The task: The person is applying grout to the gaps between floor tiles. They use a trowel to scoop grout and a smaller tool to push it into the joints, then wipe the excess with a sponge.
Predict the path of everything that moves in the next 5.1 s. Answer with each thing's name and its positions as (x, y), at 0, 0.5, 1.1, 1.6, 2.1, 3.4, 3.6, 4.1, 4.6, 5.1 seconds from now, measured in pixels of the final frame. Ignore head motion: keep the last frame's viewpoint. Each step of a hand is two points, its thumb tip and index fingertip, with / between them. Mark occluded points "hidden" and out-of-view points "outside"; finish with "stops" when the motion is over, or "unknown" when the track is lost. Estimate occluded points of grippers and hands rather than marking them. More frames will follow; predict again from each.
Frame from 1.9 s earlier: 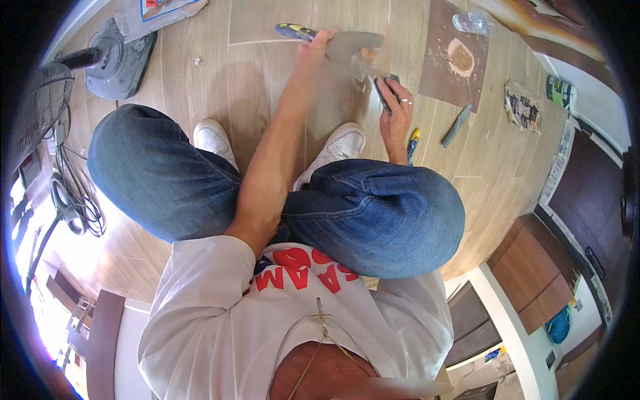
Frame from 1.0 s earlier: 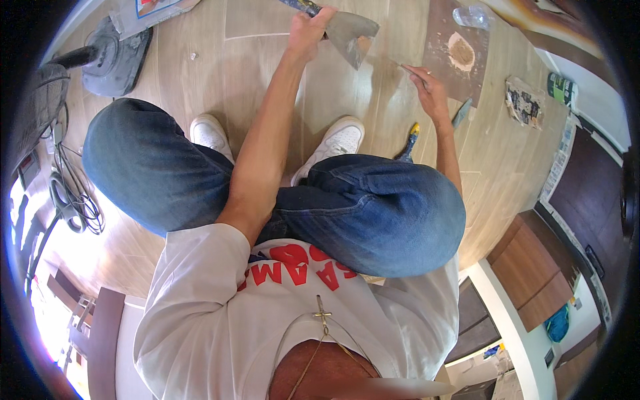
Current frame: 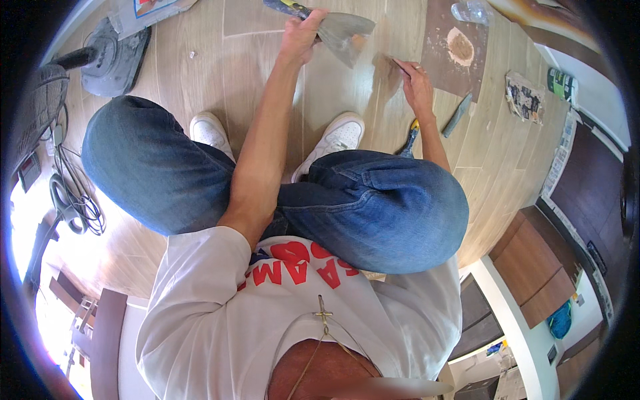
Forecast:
wide putty knife with yellow-black handle: (330, 26) (330, 30) (343, 33) (353, 37) (337, 26) (317, 13) (312, 13) (316, 18) (309, 16) (308, 18)
small dark flat scraper: (399, 68) (402, 83) (393, 85) (399, 79) (388, 84) (400, 34) (392, 23) (385, 98) (405, 33) (401, 38)
left hand: (324, 12)/(328, 14) (321, 16)/(325, 16) (339, 20)/(343, 21) (351, 23)/(351, 25) (329, 14)/(332, 16) (308, 1)/(314, 0) (301, 3)/(307, 2) (310, 6)/(316, 5) (302, 3)/(308, 3) (301, 5)/(309, 4)
right hand: (404, 75)/(395, 60) (403, 92)/(398, 77) (399, 100)/(388, 79) (410, 88)/(390, 72) (397, 97)/(388, 78) (405, 45)/(397, 29) (403, 30)/(390, 15) (397, 114)/(381, 93) (417, 42)/(404, 26) (416, 49)/(399, 31)

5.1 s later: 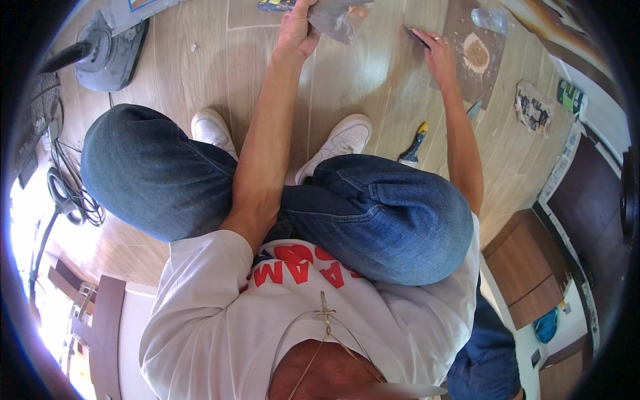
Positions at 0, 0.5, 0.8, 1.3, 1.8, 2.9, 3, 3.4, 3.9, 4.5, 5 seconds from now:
wide putty knife with yellow-black handle: (319, 11) (320, 12) (325, 14) (359, 29) (365, 23) (359, 25) (357, 25) (343, 19) (326, 18) (338, 23) (339, 22)
small dark flat scraper: (415, 36) (408, 74) (404, 98) (433, 74) (433, 84) (400, 100) (394, 102) (418, 51) (395, 69) (392, 106) (390, 101)
left hand: outside outside outside (352, 15)/(356, 14) (359, 9)/(360, 11) (350, 9)/(353, 15) (347, 10)/(348, 13) (336, 4)/(338, 6) (318, 2)/(321, 4) (328, 5)/(331, 7) (327, 10)/(332, 10)
right hand: (429, 48)/(414, 29) (424, 89)/(407, 66) (418, 113)/(403, 92) (423, 77)/(427, 58) (434, 91)/(432, 71) (406, 117)/(399, 95) (398, 117)/(392, 95) (424, 57)/(417, 44) (406, 80)/(394, 62) (399, 123)/(391, 99) (398, 115)/(388, 95)

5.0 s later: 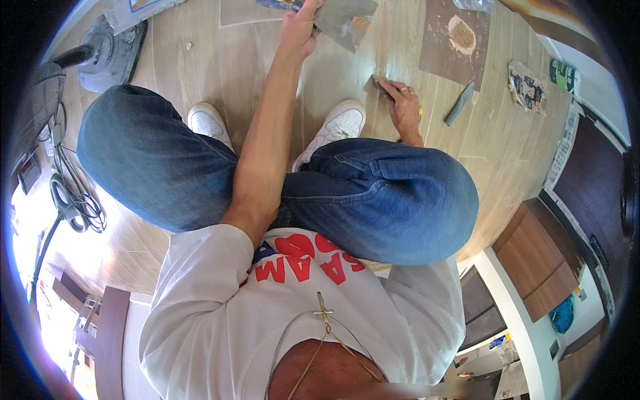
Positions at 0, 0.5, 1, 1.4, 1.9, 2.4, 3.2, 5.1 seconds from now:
wide putty knife with yellow-black handle: (326, 13) (336, 25) (361, 8) (398, 43) (427, 57) (360, 28) (332, 14) (317, 7)
small dark flat scraper: (383, 87) (392, 54) (392, 84) (441, 77) (454, 81) (444, 76) (448, 51) (401, 8)
left hand: (313, 2)/(318, 3) (338, 9)/(342, 11) outside (395, 29)/(398, 36) (420, 51)/(419, 47) (350, 20)/(354, 18) (324, 2)/(326, 4) outside/(309, 2)
right hand: (393, 102)/(381, 82) (384, 66)/(390, 45) (404, 85)/(395, 78) (450, 87)/(450, 88) (421, 120)/(427, 117) (427, 83)/(454, 84) (462, 58)/(462, 50) (404, 19)/(399, 7)

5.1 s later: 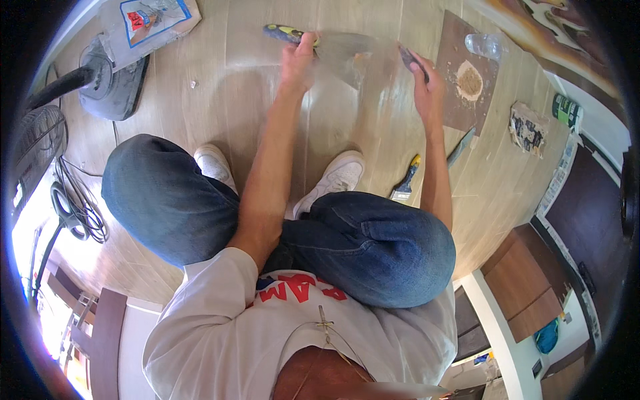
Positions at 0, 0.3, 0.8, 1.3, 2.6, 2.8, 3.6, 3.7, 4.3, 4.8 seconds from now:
wide putty knife with yellow-black handle: (324, 46) (331, 48) (319, 25) (316, 28) (316, 34) (324, 37) (428, 102) (425, 93) (413, 86) (315, 56)
small dark flat scraper: (411, 61) (395, 66) (401, 44) (410, 45) (399, 71) (407, 71) (437, 150) (438, 152) (441, 118) (441, 118)
gray-handled knife: (461, 147) (461, 147) (461, 147) (461, 147) (461, 147) (461, 147) (461, 147) (461, 147) (462, 137) (457, 134)
left hand: (314, 36)/(316, 38) (317, 36)/(321, 38) (299, 12)/(306, 14) (297, 14)/(304, 16) (297, 21)/(305, 22) (309, 26)/(313, 27) (425, 83)/(426, 86) (427, 79)/(427, 81) (410, 77)/(409, 76) (306, 49)/(313, 45)
right hand: (413, 67)/(408, 54) (394, 83)/(386, 65) (410, 57)/(400, 43) (416, 55)/(409, 43) (405, 76)/(397, 65) (409, 81)/(406, 67) (438, 151)/(443, 144) (443, 152)/(445, 148) (450, 139)/(455, 136) (441, 147)/(452, 146)

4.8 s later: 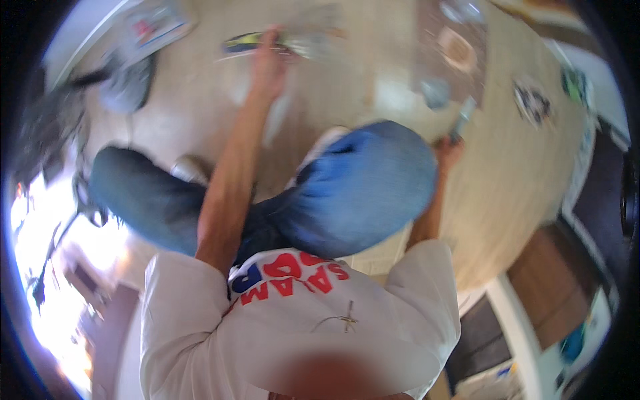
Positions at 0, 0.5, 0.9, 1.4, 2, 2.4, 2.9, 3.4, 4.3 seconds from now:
wide putty knife with yellow-black handle: (290, 38) (167, 136) (74, 144) (121, 93) (142, 109) (153, 110) (150, 108) (154, 109) (155, 93)
gray-handled knife: (461, 122) (367, 14) (205, 71) (203, 93) (190, 116) (196, 97) (195, 95) (192, 108) (194, 101)
left hand: (279, 31)/(288, 29) (145, 134)/(160, 121) (51, 159)/(59, 139) (101, 95)/(109, 85) (129, 108)/(134, 102) (142, 108)/(147, 102) (137, 107)/(144, 101) (142, 106)/(148, 102) (141, 92)/(146, 88)
right hand: (446, 138)/(458, 137) (411, 44)/(416, 42) (254, 77)/(270, 71) (240, 95)/(255, 89) (239, 118)/(252, 111) (239, 101)/(254, 93) (239, 97)/(255, 89) (242, 111)/(257, 105) (243, 105)/(256, 98)

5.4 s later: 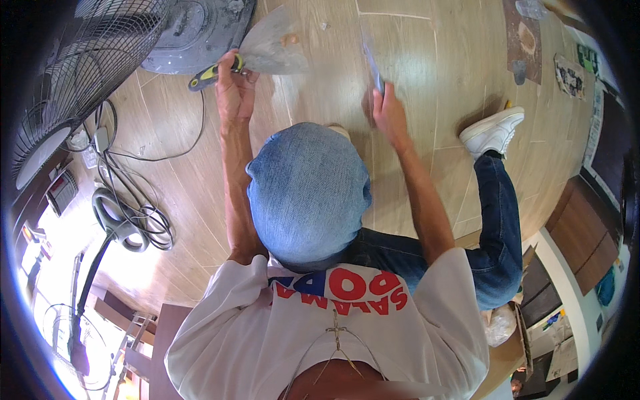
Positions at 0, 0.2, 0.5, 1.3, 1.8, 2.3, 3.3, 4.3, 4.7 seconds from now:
wide putty knife with yellow-black handle: (252, 56) (229, 79) (209, 111) (249, 70) (252, 68) (261, 70) (273, 66) (267, 61) (279, 61)
gray-handled knife: (374, 70) (380, 85) (384, 87) (384, 77) (380, 79) (375, 47) (379, 77) (379, 51) (378, 56)
left hand: (228, 57)/(236, 52) (205, 80)/(212, 74) (185, 116)/(191, 109) (226, 65)/(233, 61) (230, 63)/(236, 58) (237, 65)/(245, 61) (250, 60)/(257, 57) (246, 56)/(251, 53) (256, 55)/(262, 51)
right hand: (374, 90)/(383, 85) (380, 104)/(386, 97) (383, 104)/(389, 98) (380, 93)/(389, 90) (378, 95)/(387, 92) (374, 61)/(383, 59) (376, 94)/(384, 93) (376, 70)/(386, 69) (375, 77)/(384, 76)

